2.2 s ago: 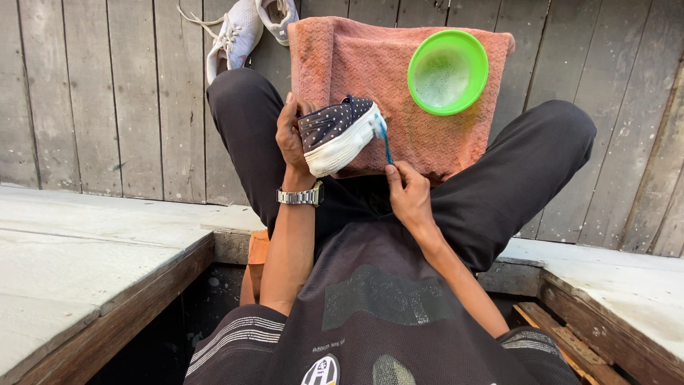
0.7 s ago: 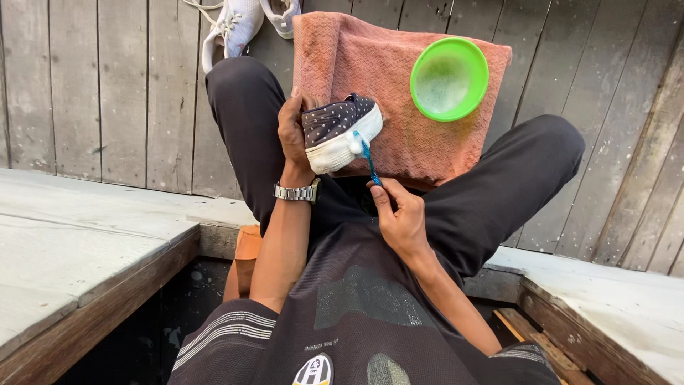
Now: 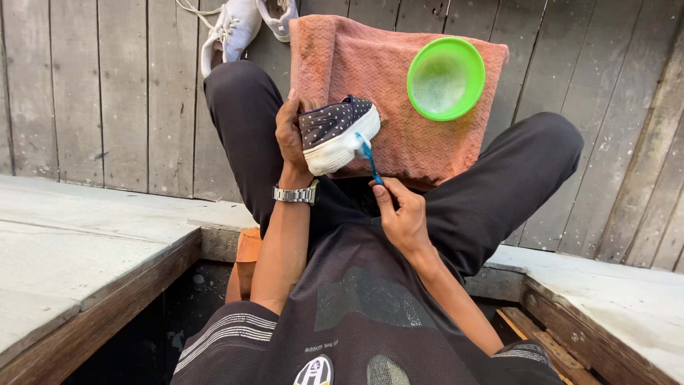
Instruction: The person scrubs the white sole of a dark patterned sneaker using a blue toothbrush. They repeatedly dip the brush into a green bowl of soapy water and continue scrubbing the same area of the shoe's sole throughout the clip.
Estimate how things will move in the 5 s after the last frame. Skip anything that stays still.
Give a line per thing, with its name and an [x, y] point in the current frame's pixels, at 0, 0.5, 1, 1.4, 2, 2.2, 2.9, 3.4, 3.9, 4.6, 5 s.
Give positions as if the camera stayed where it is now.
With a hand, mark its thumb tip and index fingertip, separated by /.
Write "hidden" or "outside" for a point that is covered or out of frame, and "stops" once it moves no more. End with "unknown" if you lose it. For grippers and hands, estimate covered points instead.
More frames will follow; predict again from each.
blue toothbrush: [373, 166] [381, 157] [391, 146] [391, 146] [363, 170] [379, 168] [379, 169] [384, 168] [382, 168] [363, 175] [360, 177]
right hand: [378, 182]/[369, 184] [383, 173]/[377, 174] [392, 165]/[383, 166] [392, 165]/[387, 168] [372, 189]/[364, 188] [387, 183]/[382, 180] [388, 189]/[390, 180] [395, 187]/[395, 177] [396, 186]/[395, 178] [378, 193]/[378, 180] [375, 191]/[375, 180]

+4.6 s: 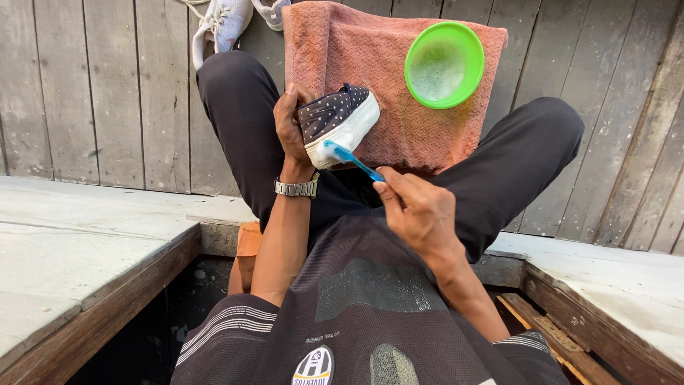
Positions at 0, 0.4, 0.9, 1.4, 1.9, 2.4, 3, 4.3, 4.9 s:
blue toothbrush: [360, 165] [358, 167] [349, 168] [371, 158] [376, 165] [382, 163] [351, 174] [378, 170] [372, 169]
left hand: [292, 86]/[307, 111] [292, 87]/[307, 114] [296, 88]/[311, 113] [295, 86]/[308, 113] [296, 88]/[310, 116] [295, 87]/[311, 113] [300, 89]/[315, 116] stops
right hand: [376, 183]/[376, 170] [374, 181]/[374, 169] [372, 181]/[372, 171] [391, 175]/[389, 164] [392, 183]/[393, 172] [392, 181]/[399, 174] [367, 189]/[375, 183] [389, 183]/[394, 179] [384, 184]/[387, 181]

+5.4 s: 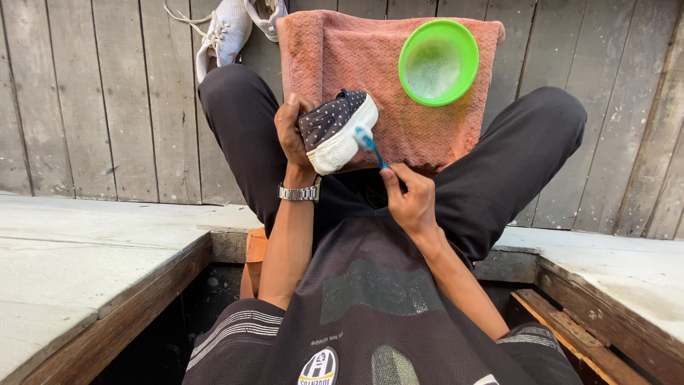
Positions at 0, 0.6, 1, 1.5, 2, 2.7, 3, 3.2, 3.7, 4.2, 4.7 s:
blue toothbrush: [378, 156] [377, 151] [378, 146] [382, 139] [374, 147] [383, 135] [383, 136] [378, 142] [375, 149] [376, 142] [380, 137]
right hand: [386, 169]/[382, 173] [385, 165]/[378, 173] [384, 162]/[377, 169] [389, 152]/[382, 164] [381, 160]/[379, 176] [387, 152]/[388, 169] [387, 151]/[388, 169] [383, 155]/[388, 172] [380, 158]/[384, 174] [380, 157]/[382, 171] [383, 153]/[385, 168]

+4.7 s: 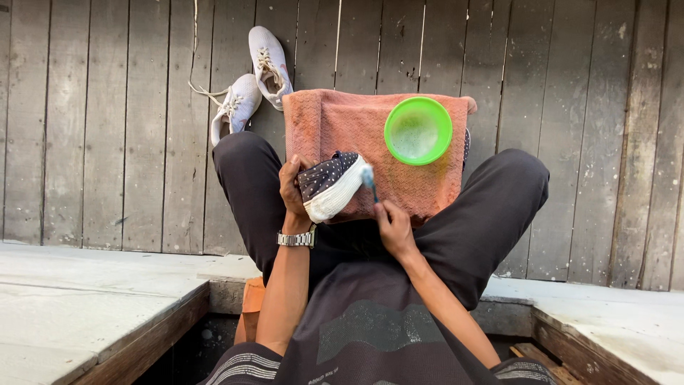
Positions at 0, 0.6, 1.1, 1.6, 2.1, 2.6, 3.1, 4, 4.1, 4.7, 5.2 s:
left hand: [295, 157]/[307, 177] [300, 157]/[309, 181] [297, 157]/[307, 179] [293, 157]/[310, 178] [323, 154]/[318, 177] [301, 141]/[304, 162] [295, 142]/[297, 164] stops
right hand: [377, 204]/[380, 218] [376, 204]/[378, 221] [373, 209]/[375, 222] [376, 209]/[376, 223] [383, 200]/[382, 218] [379, 197]/[379, 211] [383, 192]/[383, 208] stops

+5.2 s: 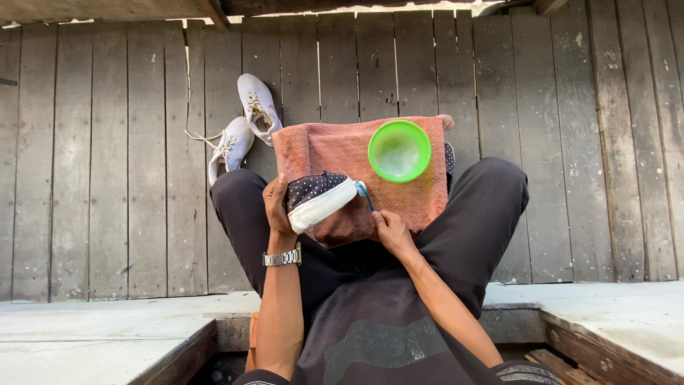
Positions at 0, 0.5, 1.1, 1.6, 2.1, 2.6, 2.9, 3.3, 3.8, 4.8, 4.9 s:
blue toothbrush: [370, 200] [369, 200] [359, 209] [361, 207] [366, 201] [369, 199] [366, 200] [359, 209] [365, 201] [368, 200] [364, 205]

